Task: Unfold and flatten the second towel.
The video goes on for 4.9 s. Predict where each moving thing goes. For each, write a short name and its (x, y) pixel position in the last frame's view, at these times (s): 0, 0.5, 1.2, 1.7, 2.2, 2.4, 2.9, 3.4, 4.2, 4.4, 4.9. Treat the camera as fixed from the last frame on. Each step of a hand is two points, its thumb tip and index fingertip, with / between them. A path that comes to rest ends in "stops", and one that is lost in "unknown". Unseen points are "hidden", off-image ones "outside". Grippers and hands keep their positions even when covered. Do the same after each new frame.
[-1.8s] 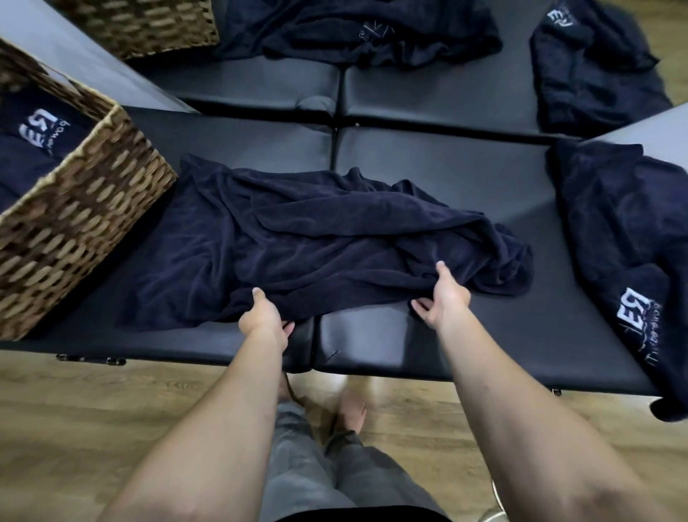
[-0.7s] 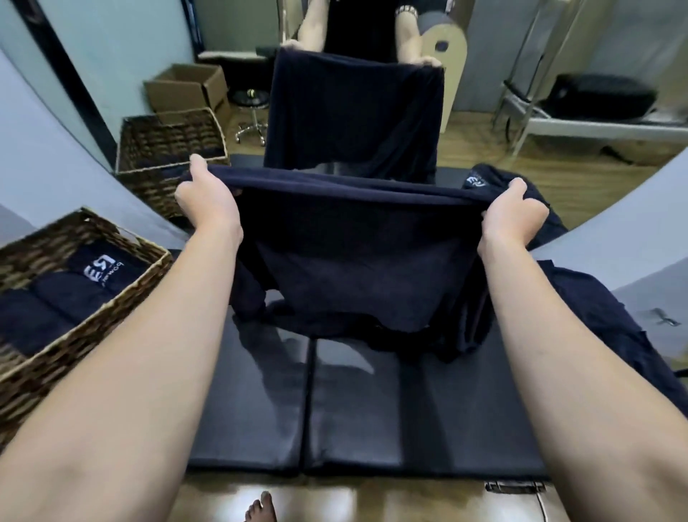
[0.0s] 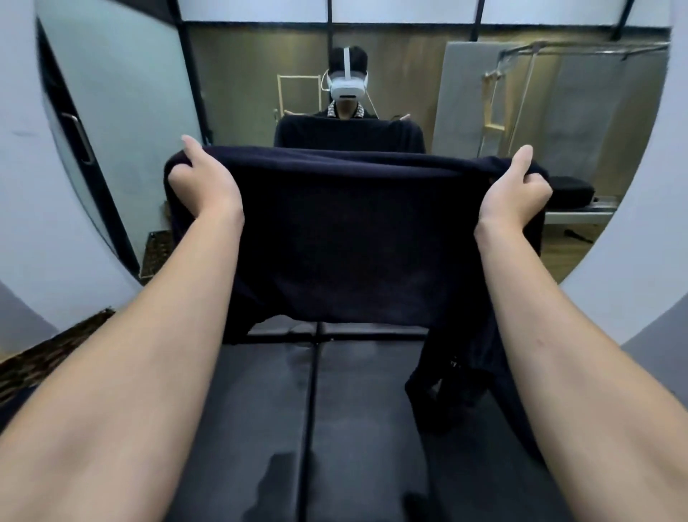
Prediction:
navy towel with white logo: (360, 248) (363, 226) (356, 350) (354, 356) (358, 362) (359, 386) (343, 381) (335, 381) (348, 430) (341, 435) (344, 425)
left hand: (182, 138)/(214, 157) (141, 83)/(182, 118) (286, 277)/(274, 285) (343, 390)/(340, 399) (375, 437)/(375, 449) (338, 420)/(342, 437) (316, 419)/(322, 416) (339, 396)/(338, 401) (248, 465)/(249, 470) (275, 428)/(278, 432) (293, 370)/(292, 380)
right hand: (532, 149)/(500, 178) (586, 111)/(554, 158) (415, 286)/(413, 291) (428, 415)/(450, 417) (417, 478)/(421, 471) (366, 508)/(376, 512) (344, 411)/(359, 398) (356, 382)/(358, 374) (429, 404)/(430, 405) (359, 409)/(366, 397) (401, 362)/(399, 366)

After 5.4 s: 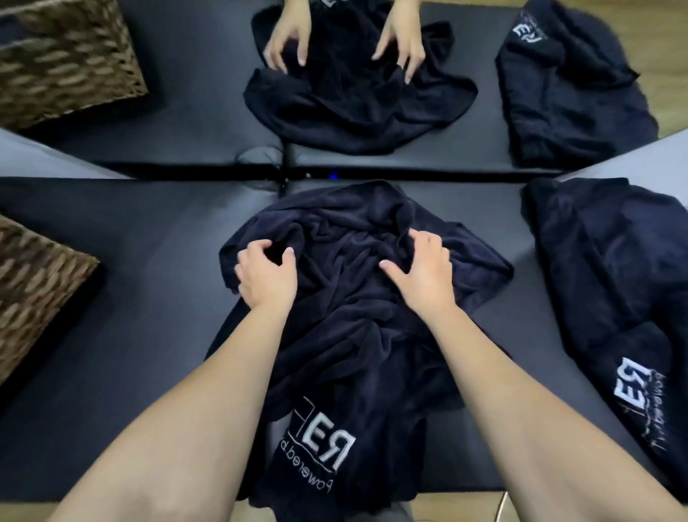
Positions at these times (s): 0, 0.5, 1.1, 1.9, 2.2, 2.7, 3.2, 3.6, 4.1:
navy towel with white logo: (349, 317) (365, 305) (362, 311) (358, 314) (357, 314) (356, 321) (359, 339) (361, 365) (364, 369)
left hand: (287, 249)/(262, 247) (259, 223)/(252, 224) (293, 282)/(270, 289) (244, 259)/(223, 259) (351, 355)/(330, 346) (320, 359)/(297, 389) (296, 391)/(282, 405) (162, 436)/(151, 444) (216, 460)/(214, 465)
right hand: (387, 263)/(415, 234) (467, 219)/(465, 214) (420, 284)/(444, 282) (446, 302)/(471, 293) (400, 328)/(417, 305) (437, 360)/(437, 347) (413, 405)/(434, 389) (500, 446)/(520, 429) (487, 463)/(497, 457)

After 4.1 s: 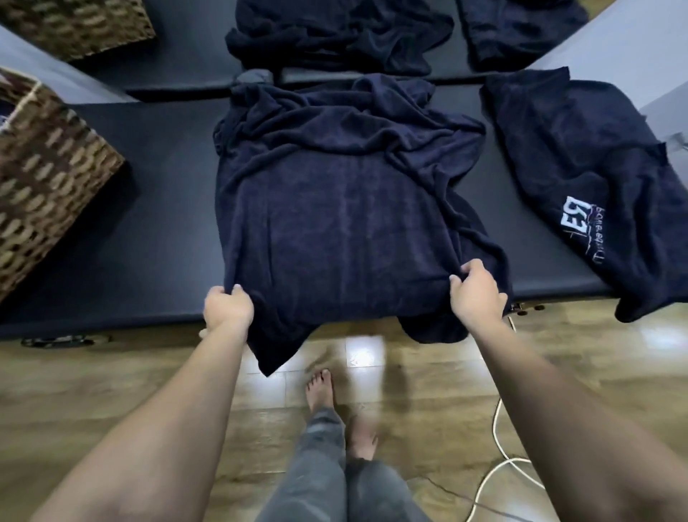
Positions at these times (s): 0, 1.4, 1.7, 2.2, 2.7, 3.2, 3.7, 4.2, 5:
navy towel with white logo: (349, 210) (343, 188) (348, 177) (352, 176) (351, 152) (352, 171) (351, 177) (354, 191) (351, 179)
left hand: (232, 291)/(231, 298) (254, 131)/(217, 145) (234, 121)/(225, 128) (268, 98)/(246, 83) (222, 76)/(219, 76) (273, 128)/(264, 101) (274, 126)/(269, 143) (290, 136)/(269, 136) (290, 112)/(272, 102)
right hand: (456, 278)/(464, 274) (442, 138)/(480, 142) (452, 130)/(454, 135) (415, 99)/(440, 90) (492, 64)/(489, 65) (400, 122)/(407, 100) (404, 124)/(417, 135) (394, 123)/(405, 121) (399, 106)/(406, 104)

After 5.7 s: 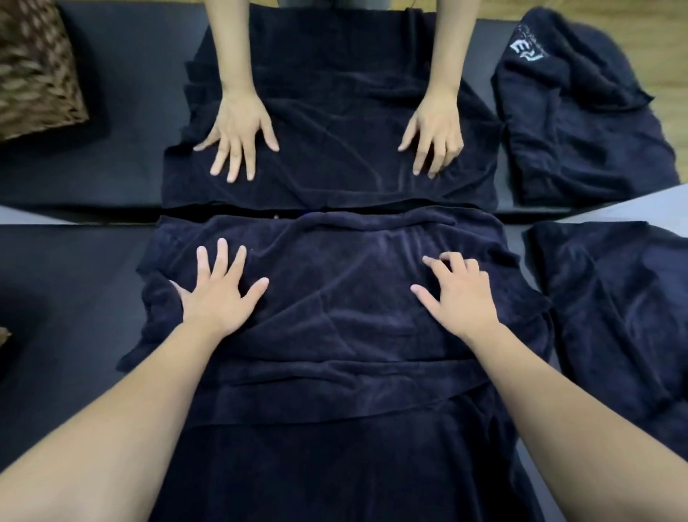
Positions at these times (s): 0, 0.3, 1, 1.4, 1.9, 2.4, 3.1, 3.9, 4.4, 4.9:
navy towel with white logo: (344, 366) (344, 368) (335, 426) (326, 447) outside outside outside outside hidden hidden
left hand: (259, 278)/(240, 249) (247, 258)/(239, 234) (172, 432)/(113, 419) (151, 507)/(104, 508) outside outside outside outside unknown
right hand: (419, 284)/(434, 259) (425, 277)/(441, 247) (454, 419)/(505, 382) (487, 496)/(533, 487) outside outside outside outside unknown

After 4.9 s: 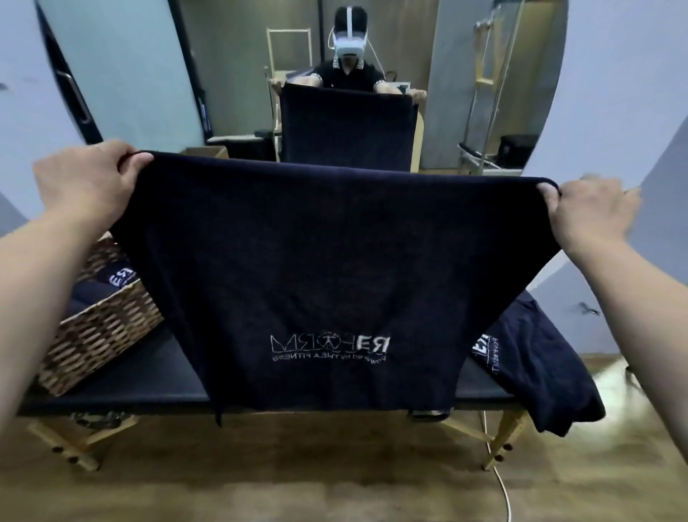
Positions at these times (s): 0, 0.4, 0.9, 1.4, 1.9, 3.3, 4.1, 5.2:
navy towel with white logo: (339, 280) (332, 259) (331, 260) (322, 277) (320, 289) (333, 321) (330, 325) (330, 326)
left hand: (148, 146)/(125, 161) (112, 98)/(72, 130) (57, 54)/(21, 93) (10, 20)/outside (80, 79)/(48, 113) (267, 257)/(257, 262) (292, 273)/(286, 267) (293, 280)/(279, 275)
right hand: (552, 179)/(574, 201) (589, 145)/(604, 170) (624, 104)/(638, 122) (668, 70)/(667, 100) (586, 122)/(594, 141) (419, 268)/(425, 268) (376, 283)/(379, 276) (346, 288)/(352, 279)

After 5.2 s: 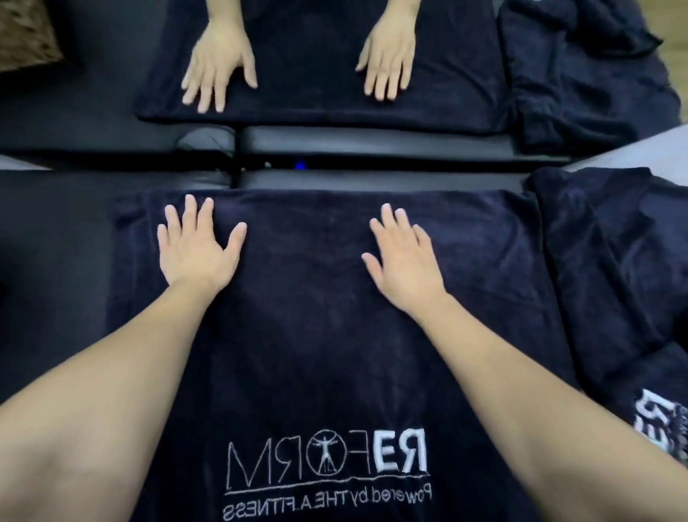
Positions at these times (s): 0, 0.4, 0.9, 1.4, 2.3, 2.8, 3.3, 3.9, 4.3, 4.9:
navy towel with white logo: (333, 350) (329, 337) (312, 341) (327, 351) (352, 346) (355, 361) (362, 377) (371, 398) (405, 414) (411, 468)
left hand: (239, 226)/(203, 203) (170, 233)/(144, 210) (140, 243)/(120, 218) (231, 287)/(223, 251) (479, 285)/(467, 244) (489, 280)/(476, 240) (583, 435)/(530, 370) (572, 459)/(544, 409) (557, 482)/(550, 425) outside/(558, 518)
right hand: (368, 254)/(379, 221) (223, 261)/(221, 226) (171, 253)/(163, 217) (246, 276)/(249, 236) (478, 272)/(508, 228) (494, 254)/(521, 213) (518, 322)/(530, 279) (556, 371)/(536, 338) (568, 399)/(539, 347) (578, 394)/(562, 395)

